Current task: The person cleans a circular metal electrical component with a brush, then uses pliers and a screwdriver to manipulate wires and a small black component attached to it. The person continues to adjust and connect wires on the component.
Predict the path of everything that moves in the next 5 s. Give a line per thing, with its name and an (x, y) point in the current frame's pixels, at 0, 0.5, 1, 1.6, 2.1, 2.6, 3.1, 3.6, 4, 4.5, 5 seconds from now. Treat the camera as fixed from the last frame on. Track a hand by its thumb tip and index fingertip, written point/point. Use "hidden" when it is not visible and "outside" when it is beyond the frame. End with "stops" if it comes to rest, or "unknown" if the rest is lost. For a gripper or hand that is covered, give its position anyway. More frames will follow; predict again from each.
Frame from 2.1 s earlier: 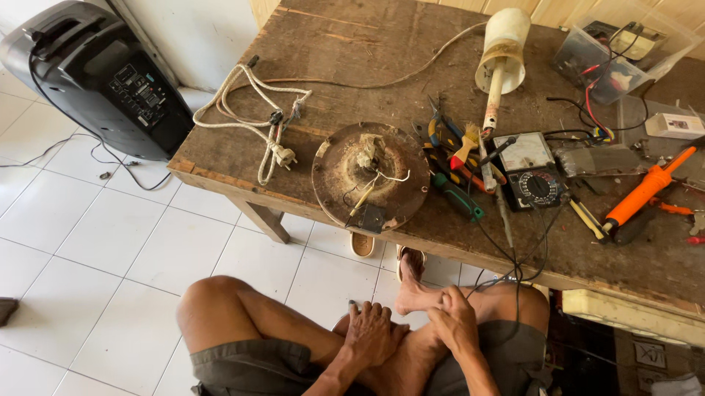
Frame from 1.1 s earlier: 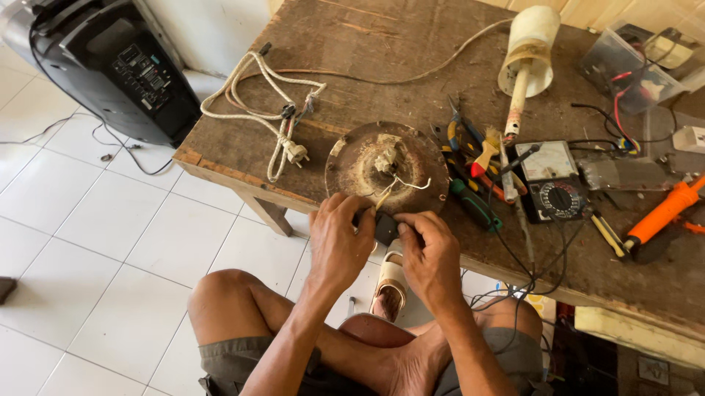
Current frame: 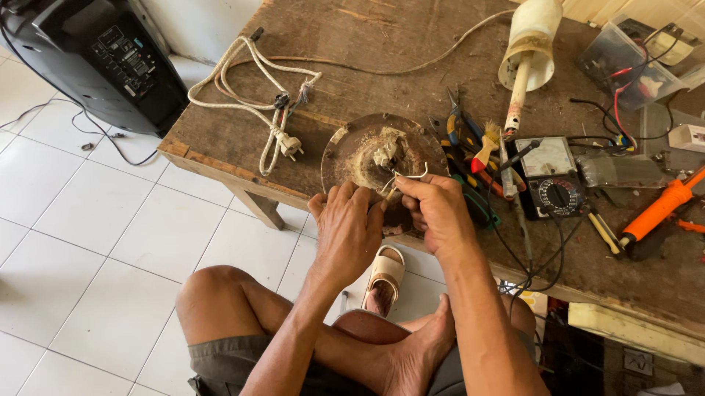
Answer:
round rusty metal fan motor with wires: (383, 169) (383, 169) (383, 169) (383, 169) (383, 169) (383, 169) (383, 169) (386, 171) (383, 158) (383, 152) (383, 152)
small black capacitor: hidden hidden hidden hidden hidden hidden hidden (374, 234) (352, 190) (345, 203) (345, 203)
left hand: (383, 208)/(373, 211) (390, 207)/(378, 207) (390, 210)/(376, 211) (389, 203)/(379, 206) (388, 204)/(380, 205) (387, 203)/(380, 206) (388, 203)/(377, 204) (365, 219)/(323, 191) (344, 168)/(317, 149) (349, 263)/(310, 227) (410, 337)/(408, 321)
right hand: (393, 175)/(400, 189) (394, 185)/(400, 191) (396, 179)/(400, 188) (392, 188)/(399, 191) (393, 181)/(398, 188) (395, 186)/(399, 188) (397, 194)/(398, 182) (395, 232)/(434, 192) (368, 213)/(417, 183) (387, 280)/(406, 244) (410, 316)/(413, 304)

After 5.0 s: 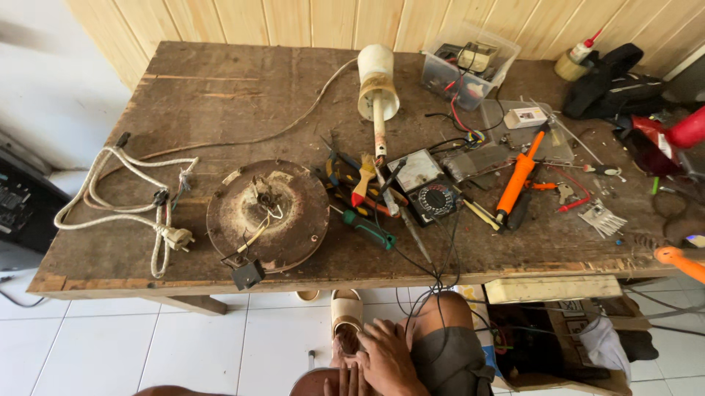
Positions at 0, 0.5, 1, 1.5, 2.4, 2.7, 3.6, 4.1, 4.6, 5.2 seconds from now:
left hand: (370, 374)/(363, 358) (369, 379)/(369, 354) (338, 380)/(327, 350) (315, 354)/(309, 361) (266, 230)/(254, 224) (264, 225)/(258, 227) (258, 228)/(253, 227) (262, 238)/(248, 224) (234, 228)/(240, 221) (245, 240)/(245, 235)
right hand: (360, 353)/(359, 340) (360, 350)/(363, 348) (358, 348)/(356, 336) (356, 348)/(355, 336) (278, 209)/(282, 211) (283, 220)/(281, 216) (321, 214)/(309, 212) (280, 217)/(278, 214) (293, 219)/(286, 215) (296, 219)/(290, 218)

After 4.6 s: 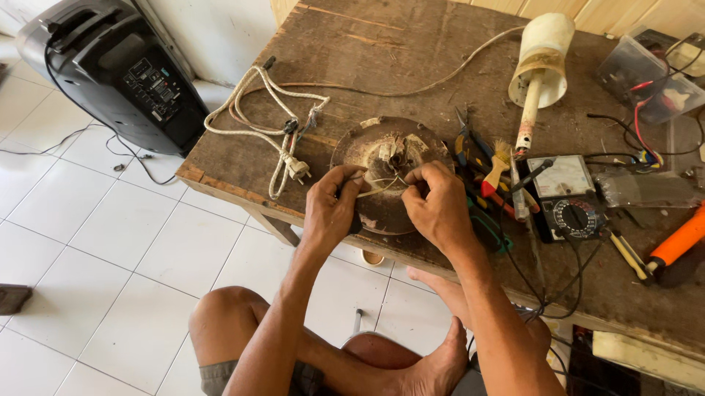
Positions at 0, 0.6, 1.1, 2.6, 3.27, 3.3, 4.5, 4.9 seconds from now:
left hand: (360, 178)/(366, 173) (367, 193)/(367, 188) (354, 177)/(360, 175) (354, 177)/(360, 175) (362, 189)/(365, 179) (364, 192)/(367, 180) (384, 195)/(373, 139) (393, 183)/(376, 143)
right hand: (415, 187)/(409, 182) (420, 189)/(414, 186) (421, 179)/(419, 188) (423, 178)/(419, 196) (427, 170)/(423, 199) (427, 168)/(422, 198) (425, 203)/(426, 181) (416, 169)/(418, 164)

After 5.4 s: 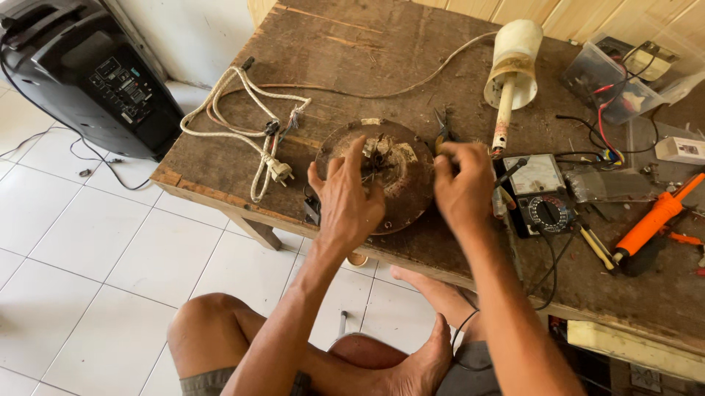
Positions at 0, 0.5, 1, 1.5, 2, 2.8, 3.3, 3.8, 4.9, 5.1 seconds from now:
blue and yellow long-nose pliers: (444, 130) (444, 135) (493, 96) (458, 215) (455, 224) (426, 188) (424, 191) (425, 204) (433, 220) (433, 214)
left hand: (376, 185)/(363, 137) (371, 180)/(364, 136) (387, 181)/(358, 129) (402, 179)/(364, 143) (382, 184)/(380, 181) stops
right hand: (443, 156)/(443, 147) (454, 151)/(460, 142) (486, 103)/(499, 102) (462, 206)/(469, 217) (449, 242)/(445, 226) (454, 190)/(442, 169) (451, 195)/(447, 181) (431, 229)/(430, 203) (427, 249)/(423, 239) (421, 239)/(422, 236)

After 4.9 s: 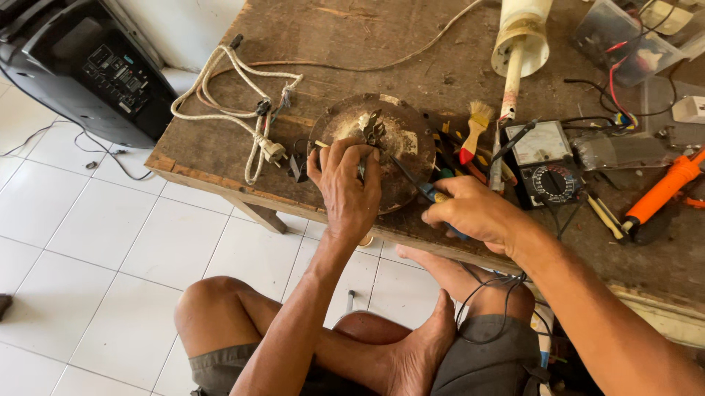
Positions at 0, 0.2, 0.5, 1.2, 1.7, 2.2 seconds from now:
right hand: (424, 222)/(421, 212) (418, 212)/(419, 209) (415, 207)/(416, 207) (423, 209)/(419, 208) (411, 213)/(415, 213) (419, 202)/(425, 204)

